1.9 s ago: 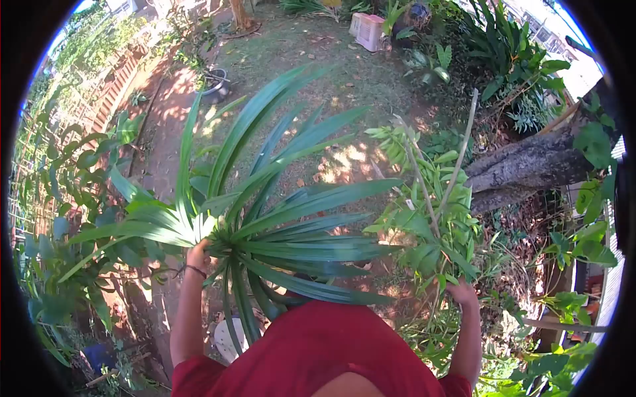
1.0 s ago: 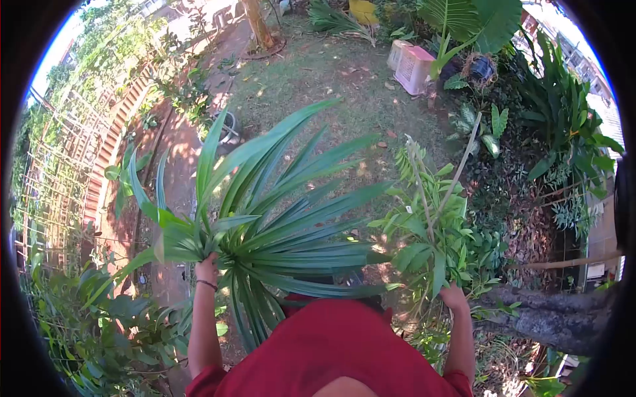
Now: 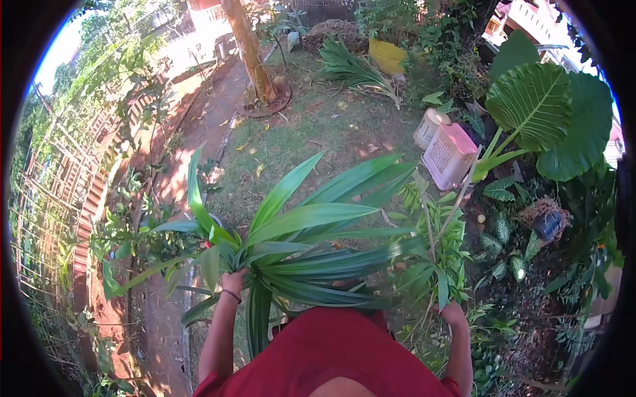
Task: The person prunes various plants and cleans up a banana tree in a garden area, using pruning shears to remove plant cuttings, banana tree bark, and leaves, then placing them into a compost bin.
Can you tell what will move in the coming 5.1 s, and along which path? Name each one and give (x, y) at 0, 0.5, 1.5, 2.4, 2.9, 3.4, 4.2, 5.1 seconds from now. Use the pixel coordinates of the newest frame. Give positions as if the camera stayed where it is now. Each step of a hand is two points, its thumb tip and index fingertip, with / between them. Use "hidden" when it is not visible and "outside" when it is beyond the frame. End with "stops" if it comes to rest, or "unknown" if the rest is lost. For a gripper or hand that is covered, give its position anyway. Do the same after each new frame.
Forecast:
bunch of long strap-shaped green leaves: (288, 243) (303, 164) (332, 59) (375, 26) (364, 38) (332, 16) stops
bundle of thin branches with light green leaves: (432, 248) (410, 119) (398, 60) (389, 49) (396, 24) (381, 4) outside outside
red-handled pruning shears: (208, 244) (240, 131) hidden outside (343, 11) (329, 14) (303, 8) (304, 4)
left hand: (249, 270)/(246, 267) (258, 139)/(258, 139) (313, 24)/(312, 24) outside (340, 12)/(338, 14) (329, 14)/(329, 17) (306, 7)/(307, 9) (308, 3)/(309, 5)
right hand: (435, 307)/(443, 301) (416, 142)/(423, 143) (391, 65)/(398, 69) (369, 48)/(377, 51) (381, 24)/(385, 27) (380, 13)/(382, 16) outside outside

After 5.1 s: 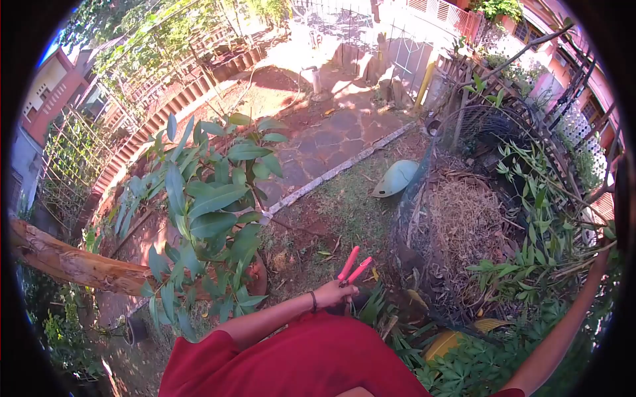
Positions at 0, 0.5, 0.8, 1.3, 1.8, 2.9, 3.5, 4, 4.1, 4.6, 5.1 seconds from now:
bundle of thin branches with light green leaves: (552, 233) (507, 237) (505, 220) (548, 216) (489, 205) (519, 222) (513, 236) (507, 245) (509, 245) (503, 241) (509, 244)
red-handled pruning shears: (350, 273) (339, 244) (339, 227) (344, 216) (370, 234) (373, 228) (380, 230) (372, 244) (373, 241) (363, 240) (372, 229)
left hand: (356, 289)/(356, 293) (349, 256)/(348, 263) (347, 238)/(346, 245) (355, 227)/(355, 234) (380, 244)/(378, 250) (382, 239)/(381, 245) (386, 242)/(386, 247) (379, 256)/(377, 260) (379, 253)/(378, 257) (369, 253)/(367, 256) (377, 241)/(375, 245)
right hand: (561, 268)/(563, 265) (494, 255)/(499, 257) (494, 236)/(499, 236) (565, 196)/(566, 199) (493, 210)/(503, 212) (566, 228)/(568, 222) (490, 227)/(500, 235) (477, 242)/(483, 247) (474, 237)/(477, 242) (483, 239)/(487, 245) (489, 236)/(485, 239)

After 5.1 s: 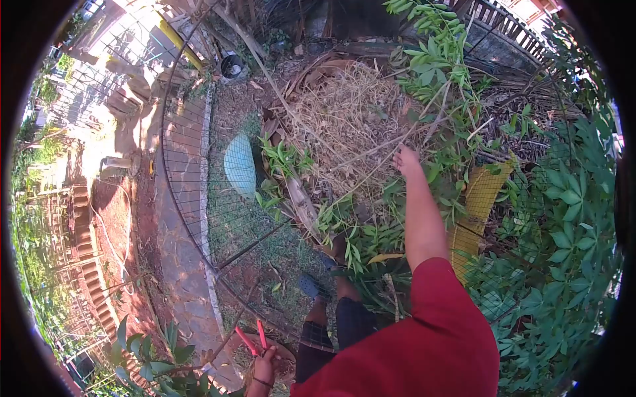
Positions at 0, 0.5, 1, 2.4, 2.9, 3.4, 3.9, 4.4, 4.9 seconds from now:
bundle of thin branches with light green leaves: (437, 124) (427, 137) (381, 158) (346, 120) (353, 127) (379, 132) (362, 133) stops
red-handled pruning shears: (256, 342) (259, 348) (254, 345) (267, 353) (266, 350) (272, 349) (267, 339) (259, 345) (261, 371)
left hand: (274, 348)/(277, 349) (277, 354)/(280, 356) (270, 351)/(275, 352) (280, 357)/(284, 359) (282, 354)/(286, 356) (287, 353)/(291, 354) (280, 347)/(282, 346) (273, 350)/(277, 353) (273, 372)/(280, 372)
right hand: (399, 143)/(397, 149) (408, 160)/(410, 168) (355, 253)/(361, 254) (307, 144)/(316, 128) (335, 189)/(347, 190) (328, 195)/(336, 192) (389, 183)/(407, 165) (377, 197)/(392, 180) (296, 237)/(297, 229)

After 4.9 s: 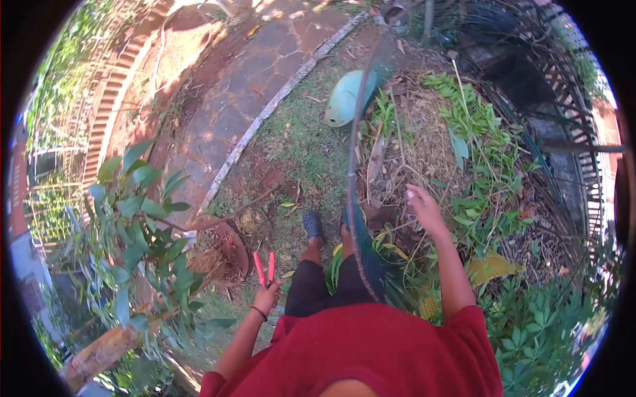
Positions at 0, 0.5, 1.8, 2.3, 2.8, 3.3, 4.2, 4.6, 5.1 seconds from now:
red-handled pruning shears: (265, 274) (258, 322) (214, 379) (207, 367) (200, 360) (202, 337) stops
left hand: (279, 281)/(282, 284) (266, 329)/(274, 329) outside (178, 352)/(174, 347) (181, 311)/(179, 307) (184, 321)/(183, 317) (177, 332)/(174, 328) (187, 324)/(189, 319) (166, 318)/(166, 312)
right hand: (412, 194)/(408, 187) (197, 233)/(196, 218) (217, 384)/(217, 376) (203, 368)/(207, 363) (195, 364)/(200, 353) (197, 338)/(203, 336) (188, 335)/(198, 334) (189, 336)/(196, 335) (187, 333)/(195, 338)

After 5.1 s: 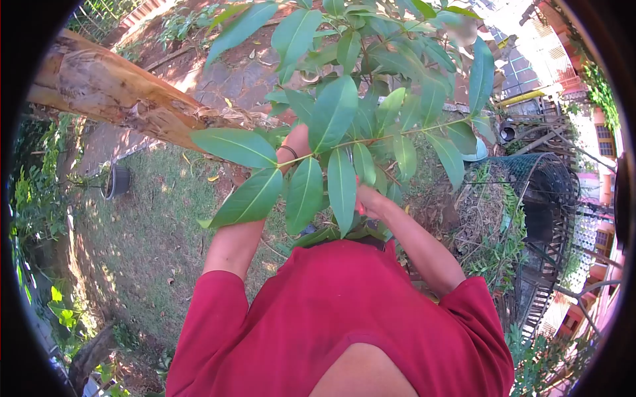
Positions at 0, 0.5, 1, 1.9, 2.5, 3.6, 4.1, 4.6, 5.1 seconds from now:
red-handled pruning shears: (360, 201) (345, 168) (336, 175) (349, 172) (410, 199) (400, 160) (412, 169) (380, 154) (378, 158)
sprig with paired dark green leaves: hidden (326, 145) (323, 145) (314, 159) hidden (267, 214) stops
sprig with lighter green leaves: hidden hidden hidden hidden (359, 205) (364, 202) (370, 212) (383, 201) (359, 207)
left hand: (325, 138)/(324, 134) (338, 123)/(337, 117) (341, 115)/(339, 112) (327, 127)/(323, 125) (286, 169)/(289, 161) (344, 156)/(338, 147) (355, 166)/(354, 163) (379, 179)/(375, 181) (351, 189)/(349, 186)
right hand: (344, 181)/(346, 196) (335, 157)/(331, 168) (328, 163)/(323, 172) (338, 153)/(340, 167) (398, 199)/(402, 211) (395, 169)/(420, 171) (385, 170)/(410, 173) (374, 158)/(390, 161) (367, 168)/(385, 165)

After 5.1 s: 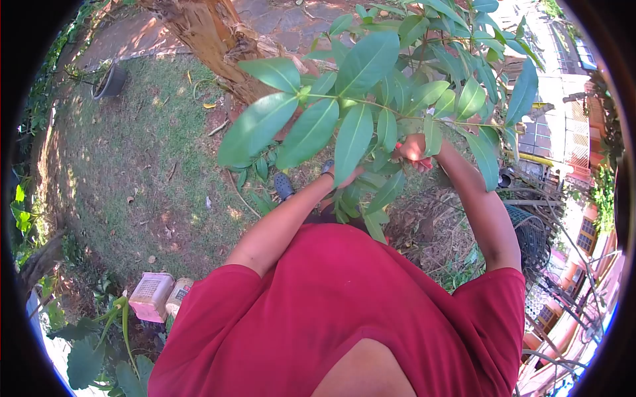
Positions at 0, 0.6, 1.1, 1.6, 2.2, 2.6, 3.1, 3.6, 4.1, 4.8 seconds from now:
red-handled pruning shears: (409, 153) (420, 157) (418, 164) (413, 170) (374, 207) (333, 212) (316, 213) (302, 184) (308, 196) (304, 199)
sprig with lighter green leaves: (368, 191) (364, 183) (354, 190) (357, 186) (268, 184) (208, 202) (169, 215) (193, 198) (249, 176) (257, 155)
left hand: (365, 170)/(363, 165) (365, 159)/(363, 150) (352, 156)/(350, 143) (340, 167)/(341, 160) (269, 180)/(269, 173) (216, 202)/(218, 203) (156, 214)/(166, 216) (204, 206)/(202, 207) (250, 181)/(251, 180) (258, 157)/(257, 154)
right hand: (395, 157)/(412, 162) (396, 149)/(412, 158) (399, 154)/(408, 162) (389, 161)/(400, 167) (364, 210)/(376, 222) (322, 218)/(338, 217) (302, 219)/(319, 213) (293, 190)/(309, 185) (300, 200)/(311, 201) (298, 201)/(303, 205)

